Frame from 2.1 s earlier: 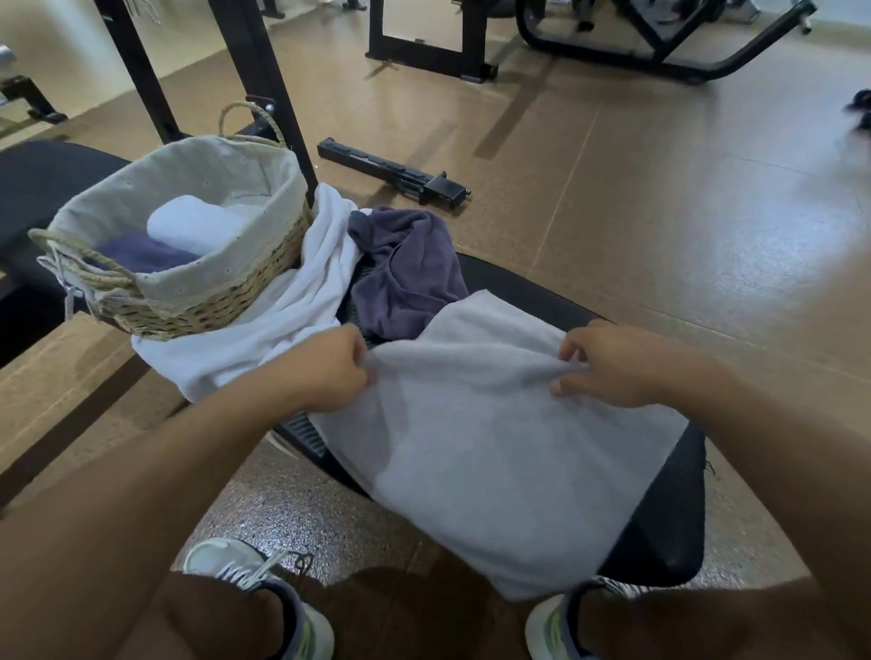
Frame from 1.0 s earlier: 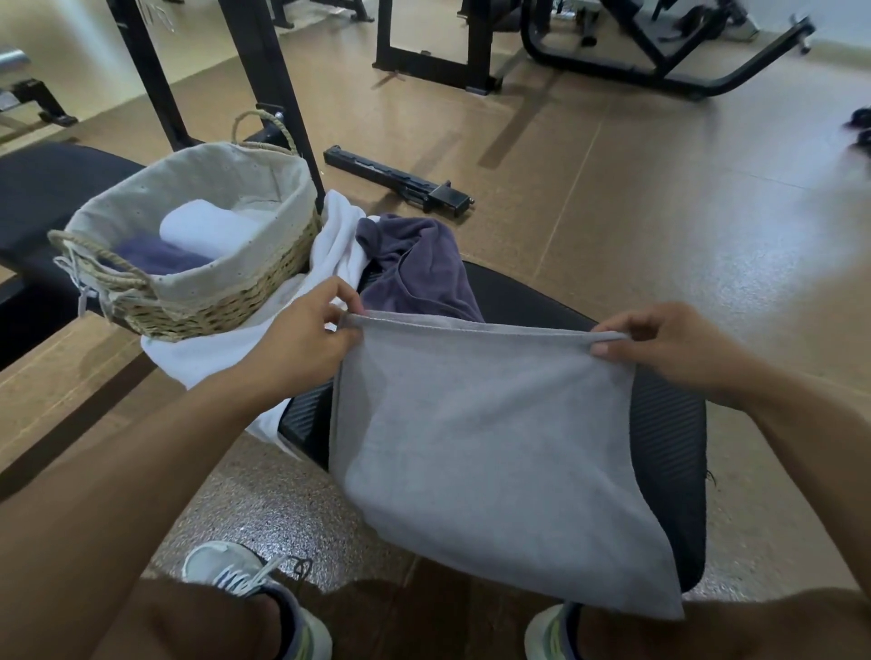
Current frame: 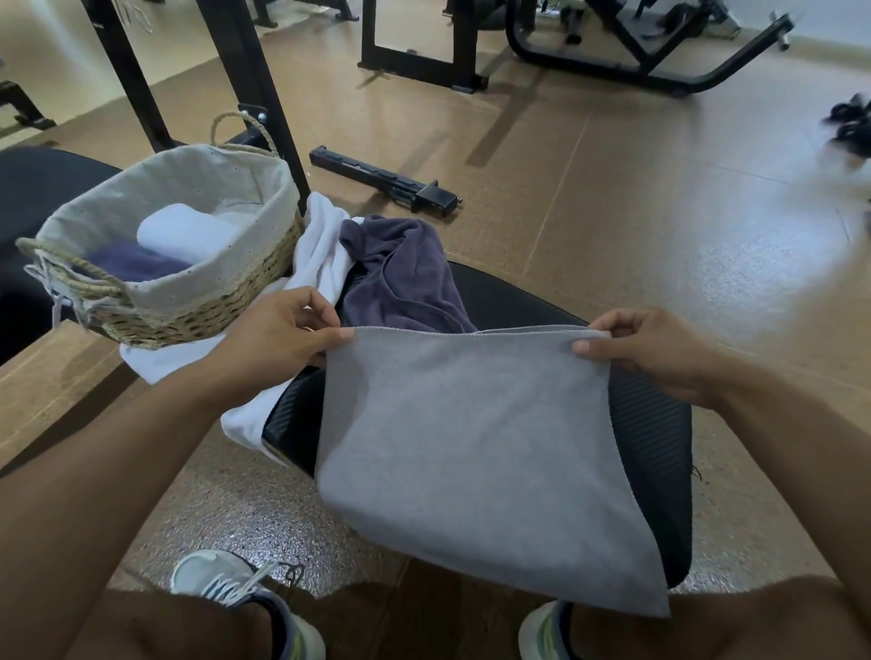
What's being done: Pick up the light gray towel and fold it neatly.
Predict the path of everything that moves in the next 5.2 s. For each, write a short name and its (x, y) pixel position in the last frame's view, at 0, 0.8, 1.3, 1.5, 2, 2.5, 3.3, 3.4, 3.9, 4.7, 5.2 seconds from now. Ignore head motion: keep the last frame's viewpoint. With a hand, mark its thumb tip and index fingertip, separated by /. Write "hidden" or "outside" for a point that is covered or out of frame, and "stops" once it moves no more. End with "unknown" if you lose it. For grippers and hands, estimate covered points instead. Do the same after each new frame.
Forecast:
light gray towel: (483, 456) (486, 462) (484, 450) (484, 454) (477, 462) (482, 451) (484, 456) (471, 471) (467, 496) stops
left hand: (353, 333)/(334, 332) (367, 364)/(357, 351) (358, 325)/(325, 326) (358, 327)/(338, 333) (352, 331)/(359, 344) (328, 329)/(355, 320) (392, 329)/(393, 317) (425, 351)/(425, 338) (436, 370)/(441, 351) (422, 394)/(458, 357) (450, 388)/(451, 352)
right hand: (579, 351)/(583, 343) (587, 347)/(601, 332) (596, 326)/(583, 334) (603, 351)/(584, 357) (598, 344)/(593, 365) (588, 328)/(597, 349) (536, 331)/(572, 349) (490, 346)/(521, 364) (437, 390)/(457, 378) (418, 417)/(459, 381) (443, 394)/(453, 376)

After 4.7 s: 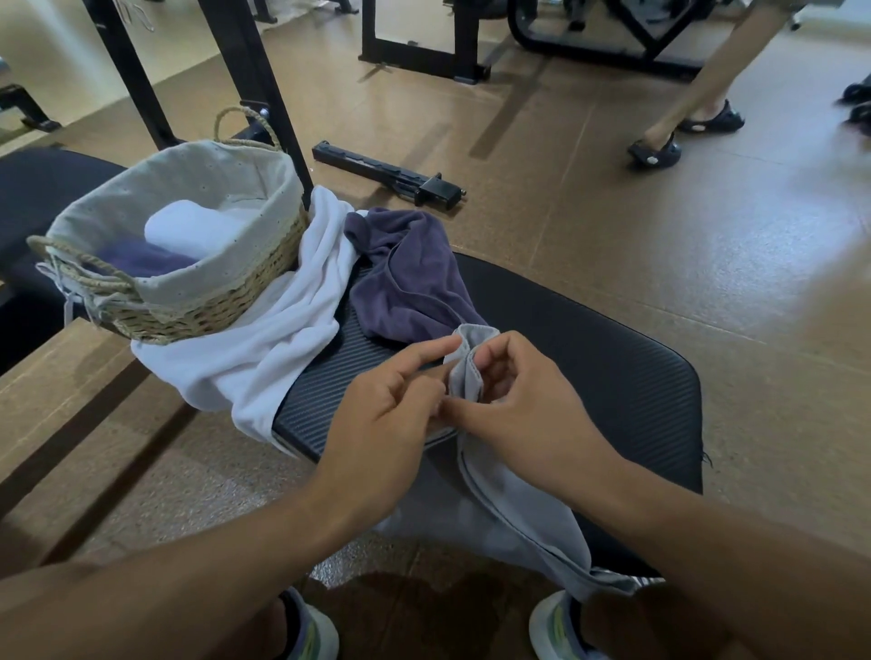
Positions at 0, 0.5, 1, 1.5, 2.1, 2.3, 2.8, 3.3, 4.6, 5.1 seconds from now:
light gray towel: (482, 487) (478, 486) (466, 466) (496, 398) (485, 386) (489, 394) (499, 437) (498, 437) (494, 430) (496, 413)
left hand: (429, 384)/(465, 346) (458, 377)/(458, 342) (451, 356)/(449, 342) (351, 277)/(346, 280) (333, 263)/(341, 263) (346, 299)/(343, 295) (344, 450)/(347, 439) (342, 508)/(357, 496) (374, 384)/(351, 384) (392, 350)/(371, 368)
right hand: (426, 406)/(466, 370) (450, 384)/(460, 366) (488, 351)/(477, 353) (620, 250)/(622, 249) (619, 261)/(618, 267) (642, 302)/(628, 310) (670, 439)/(666, 435) (669, 467)/(663, 453) (598, 370)/(616, 376) (600, 381)/(597, 378)

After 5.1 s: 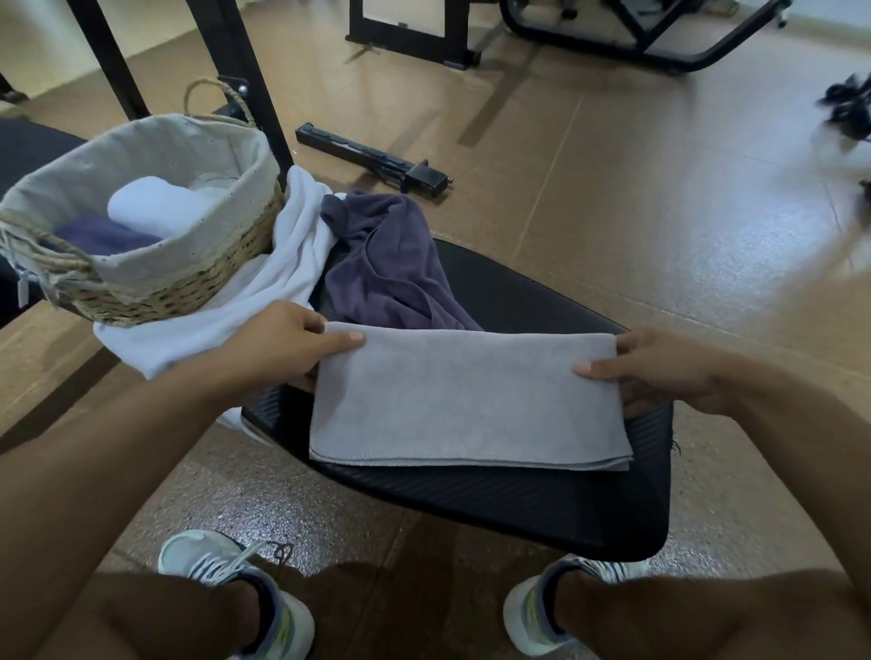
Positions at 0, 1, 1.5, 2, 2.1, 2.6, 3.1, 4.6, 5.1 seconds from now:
light gray towel: (471, 400) (460, 412) (451, 421) (473, 423) (473, 440) (449, 434) (476, 440) (466, 336) (458, 397)
left hand: (366, 335)/(345, 354) (460, 353)/(439, 352) (460, 354)/(434, 359) (474, 374)/(448, 307) (465, 421)/(463, 309) (456, 383)/(428, 376) (429, 315)/(417, 324) (347, 247)/(355, 255) (469, 410)/(431, 320)
right hand: (574, 369)/(572, 366) (459, 359)/(472, 346) (432, 393)/(454, 350) (455, 379)/(467, 357) (455, 408)/(458, 377) (475, 437)/(461, 384) (513, 411)/(493, 410) (517, 319)/(490, 299) (458, 337)/(442, 308)

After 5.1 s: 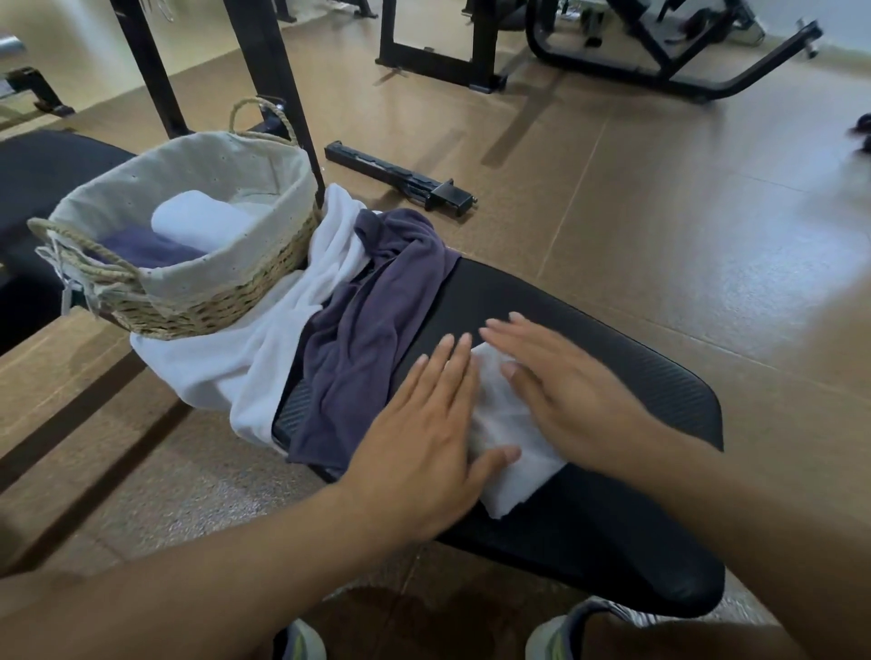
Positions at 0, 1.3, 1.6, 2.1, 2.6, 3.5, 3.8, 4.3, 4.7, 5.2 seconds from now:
light gray towel: (501, 429) (503, 416) (509, 415) (531, 446) (525, 415) (504, 396) (500, 395) (502, 416) stops
left hand: (515, 444)/(474, 346) (537, 463)/(465, 362) (512, 420)/(466, 345) (526, 398)/(479, 360) (481, 388)/(466, 360) (479, 376)/(448, 380) (472, 368)/(443, 362) (478, 433)/(459, 392) (478, 437)/(457, 391) (501, 449)/(468, 410)
right hand: (502, 365)/(483, 333) (530, 335)/(518, 330) (546, 381)/(566, 398) (554, 413)/(557, 384) (542, 381)/(521, 324) (534, 392)/(531, 381) (531, 376)/(533, 343) (534, 414)/(527, 382) (505, 444)/(492, 384) (510, 452)/(513, 423)

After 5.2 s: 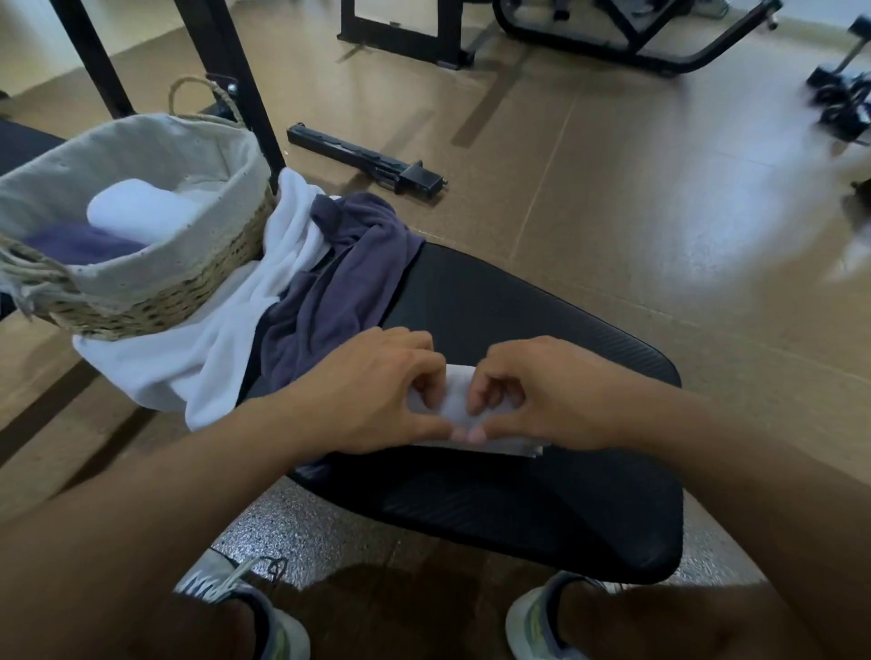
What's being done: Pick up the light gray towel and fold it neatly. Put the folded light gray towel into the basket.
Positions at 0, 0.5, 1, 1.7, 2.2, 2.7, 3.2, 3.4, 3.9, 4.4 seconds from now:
light gray towel: (459, 406) (470, 410) (473, 402) (373, 292) (178, 149) (169, 155) (196, 184) (191, 186) (175, 183) (186, 179)
left hand: (463, 435)/(430, 397) (451, 418)/(436, 377) (458, 414)/(426, 377) (405, 318)/(350, 288) (167, 160)/(154, 155) (196, 236)/(103, 167) (220, 257)/(178, 210) (227, 257)/(182, 212) (216, 261)/(177, 208) (214, 253)/(178, 213)
right hand: (471, 438)/(475, 408) (484, 450)/(494, 401) (489, 427)/(495, 382) (369, 261)/(413, 222) (176, 100)/(162, 63) (139, 118)/(127, 100) (215, 175)/(211, 177) (194, 169)/(202, 182) (210, 192)/(194, 177) (191, 161)/(175, 146)

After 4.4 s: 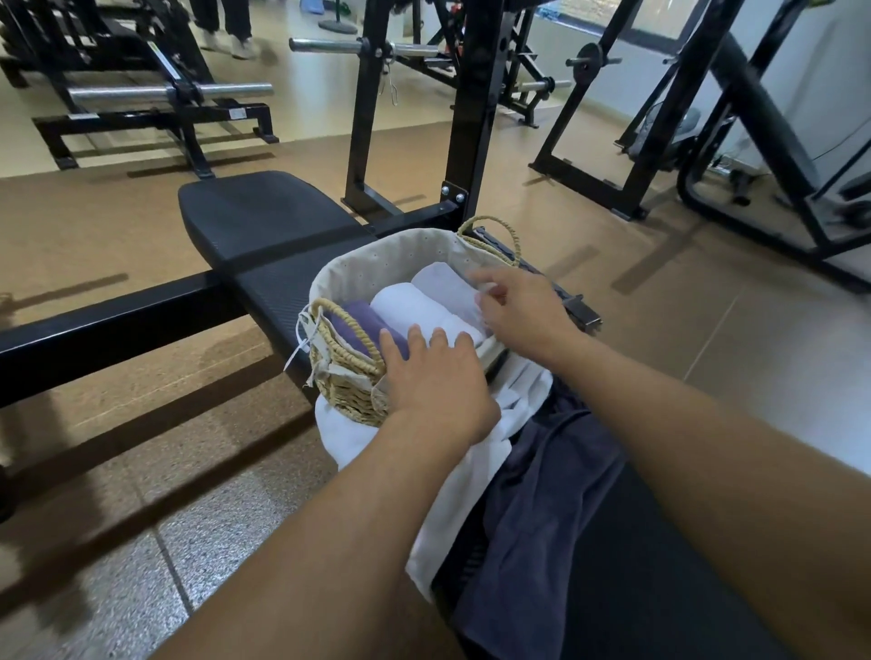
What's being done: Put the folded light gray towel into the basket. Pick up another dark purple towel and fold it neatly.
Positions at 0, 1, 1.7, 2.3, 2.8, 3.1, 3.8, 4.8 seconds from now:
dark purple towel: (538, 510) outside (650, 659) outside outside outside outside outside
left hand: (486, 386)/(461, 334) (601, 623)/(572, 572) (636, 501)/(592, 518) (675, 549)/(627, 544) (777, 636)/(789, 631) (703, 525)/(698, 529) (769, 659)/(800, 601) (745, 590)/(747, 533)
right hand: (485, 291)/(471, 272) (690, 608)/(675, 579) outside/(760, 653) outside (803, 638)/(807, 629) outside/(856, 602) outside outside

